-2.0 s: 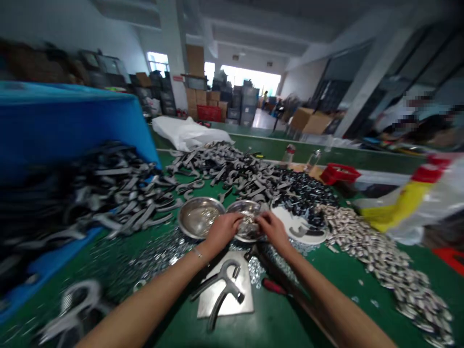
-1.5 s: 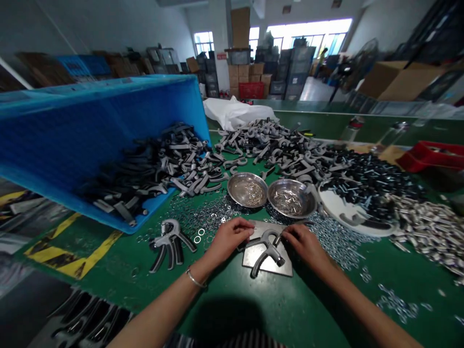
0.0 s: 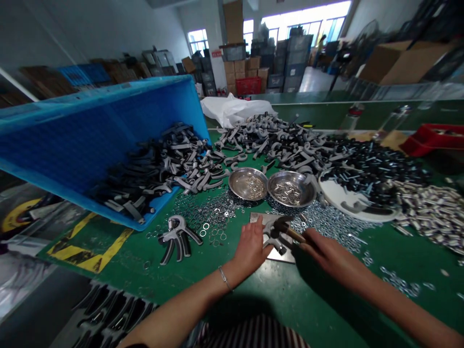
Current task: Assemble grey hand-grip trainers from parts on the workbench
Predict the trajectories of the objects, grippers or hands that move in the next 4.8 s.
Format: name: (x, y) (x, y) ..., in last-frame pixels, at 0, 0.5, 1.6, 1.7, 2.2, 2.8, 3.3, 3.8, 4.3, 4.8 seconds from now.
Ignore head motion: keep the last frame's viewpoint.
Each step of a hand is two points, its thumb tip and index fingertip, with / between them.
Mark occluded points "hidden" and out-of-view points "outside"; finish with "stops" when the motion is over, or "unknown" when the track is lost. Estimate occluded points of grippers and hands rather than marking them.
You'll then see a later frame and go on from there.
claw hammer with wooden handle: (301, 240) (357, 236) (360, 244) stops
red-handled screwdriver: (321, 251) (321, 251) (285, 219) (274, 222) (305, 212) (297, 227) stops
left hand: (272, 246)/(265, 216) (264, 232)/(263, 222) (270, 242)/(265, 227) (270, 242)/(265, 228) (271, 244)/(264, 227) (259, 189)/(256, 187) (251, 184)/(253, 184) (251, 225)/(252, 222) (269, 229)/(266, 229) (266, 237)/(269, 232)
right hand: (301, 248)/(303, 250) (328, 248)/(331, 246) (277, 217)/(281, 220) (269, 219)/(275, 220) (299, 210)/(301, 219) (259, 186)/(259, 189) (256, 184)/(255, 185) (300, 230)/(301, 231) (298, 240)/(297, 242) (284, 233)/(285, 237)

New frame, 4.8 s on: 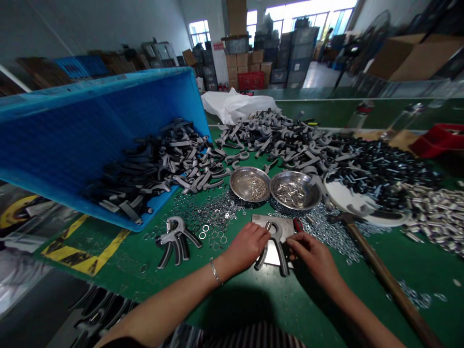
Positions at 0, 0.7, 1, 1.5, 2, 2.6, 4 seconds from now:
claw hammer with wooden handle: (377, 265) (377, 265) (377, 265) (377, 265) (349, 255) (314, 242) (331, 235)
left hand: (268, 242)/(270, 236) (253, 218)/(260, 214) (253, 193)/(254, 194) unknown
right hand: (288, 239)/(288, 243) (272, 236)/(271, 238) (278, 241)/(270, 237) (303, 245)/(287, 233) unknown

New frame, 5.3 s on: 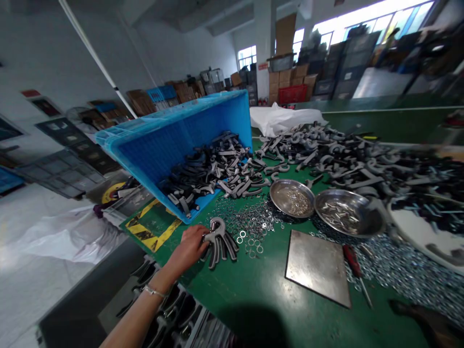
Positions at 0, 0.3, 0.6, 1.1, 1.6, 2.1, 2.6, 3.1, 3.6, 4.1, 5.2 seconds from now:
grey and black T-shaped grip handle: hidden hidden hidden hidden hidden hidden hidden (315, 291) (306, 275) (298, 302) (298, 258)
silver coil spring: hidden hidden hidden (347, 269) (332, 285) (338, 275) (331, 259) (325, 245) (335, 280) (297, 279) (294, 245)
left hand: (209, 238)/(211, 231) (273, 231)/(280, 230) (280, 233)/(281, 237) (311, 256)/(310, 251) (331, 288)/(328, 282) (294, 249)/(295, 239) unknown

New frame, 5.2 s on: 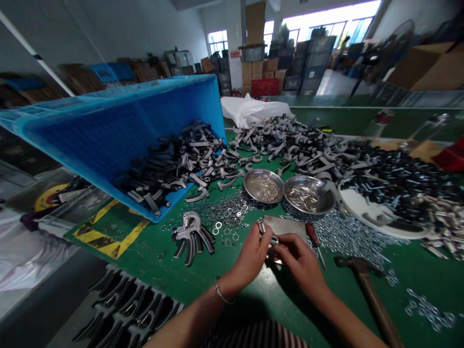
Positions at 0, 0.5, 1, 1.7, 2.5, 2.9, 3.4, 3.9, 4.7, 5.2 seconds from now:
grey and black T-shaped grip handle: (265, 240) (260, 232) (278, 236) (278, 244) (271, 255) (270, 255) (273, 256) (275, 258) (279, 236) (277, 236)
silver coil spring: (262, 228) (256, 222) (273, 227) (271, 231) (270, 240) (271, 244) (269, 246) (269, 248) (281, 237) (287, 233)
adjusting screw with black knob: hidden hidden (399, 215) (300, 253) (286, 263) (282, 264) (282, 262) (285, 260) hidden hidden
left hand: (267, 231)/(270, 235) (272, 223)/(273, 229) (288, 227)/(288, 236) (286, 237)/(288, 244) (278, 246)/(277, 251) (276, 251)/(274, 253) (277, 249)/(279, 250) (278, 251)/(281, 253) (298, 230)/(292, 223) (300, 198)/(300, 199)
right hand: (275, 246)/(274, 243) (348, 234)/(339, 227) (390, 203)/(395, 207) (305, 260)/(305, 254) (287, 262)/(283, 283) (279, 265)/(276, 283) (283, 257)/(282, 280) (285, 264)/(285, 279) (330, 282)/(322, 277) (373, 317)/(372, 307)

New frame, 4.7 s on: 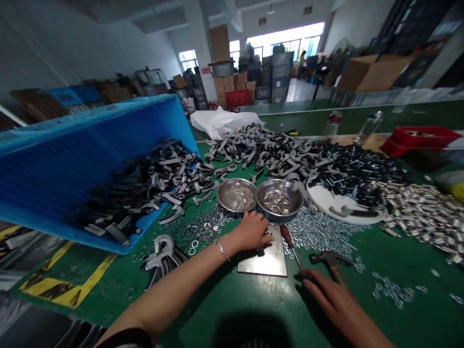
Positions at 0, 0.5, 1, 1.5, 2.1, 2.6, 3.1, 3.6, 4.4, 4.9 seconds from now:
claw hammer with wooden handle: (347, 293) (348, 296) (329, 280) (319, 266) (300, 247) (322, 264) stops
grey and black T-shaped grip handle: (260, 242) (257, 242) (258, 243) (260, 241) (257, 240) (254, 243) (264, 239) (266, 281) (272, 289) (271, 294)
grey and black hooked grip handle: hidden hidden hidden hidden hidden (215, 177) (221, 165) (241, 265) (248, 267) (257, 269)
silver coil spring: (260, 244) (267, 237) (267, 237) (269, 236) hidden hidden (284, 241) (271, 250) (273, 258) (279, 263)
left hand: (273, 234)/(268, 227) (275, 201)/(276, 202) (260, 229)/(262, 228) (260, 232)/(258, 235) (264, 258)/(254, 222) (213, 178)/(219, 177) (224, 170)/(221, 165) (245, 256)/(250, 264) (251, 260)/(258, 267) (259, 273)/(261, 272)
right hand: (305, 283)/(299, 278) (349, 309)/(349, 298) (325, 283)/(326, 277) (311, 272)/(308, 270) (299, 249)/(294, 249) (268, 241)/(265, 241) (273, 233)/(271, 232) (260, 261)/(267, 269) (267, 271)/(271, 276) (268, 277)/(269, 282)

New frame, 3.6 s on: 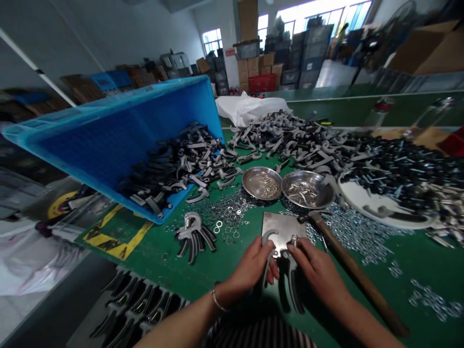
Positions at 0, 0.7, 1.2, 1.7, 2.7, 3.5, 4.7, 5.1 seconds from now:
claw hammer with wooden handle: (348, 263) (348, 263) (348, 263) (348, 263) (348, 263) (348, 263) (369, 267) (349, 245)
grey and black T-shaped grip handle: (291, 268) (297, 276) (295, 280) (299, 293) (283, 248) (284, 246) (289, 242) (288, 248)
grey and black hooked grip handle: (266, 249) (273, 252) (281, 256) (294, 276) (277, 233) (282, 231) (283, 228) (275, 233)
silver coil spring: (294, 241) (297, 248) (303, 254) (299, 246) (292, 236) (293, 235) (292, 230) (292, 236)
left hand: (273, 241)/(275, 249) (281, 245)/(284, 253) (288, 259)/(287, 258) (315, 320)/(294, 277) (302, 194)/(301, 194) (286, 230)/(282, 232) (285, 244)/(287, 235) (283, 249)/(291, 240)
right hand: (289, 247)/(294, 257) (298, 257)/(299, 263) (299, 263)/(298, 268) (302, 288)/(290, 275) (305, 191)/(303, 192) (300, 226)/(301, 233) (342, 243)/(342, 253) (327, 236)/(324, 240)

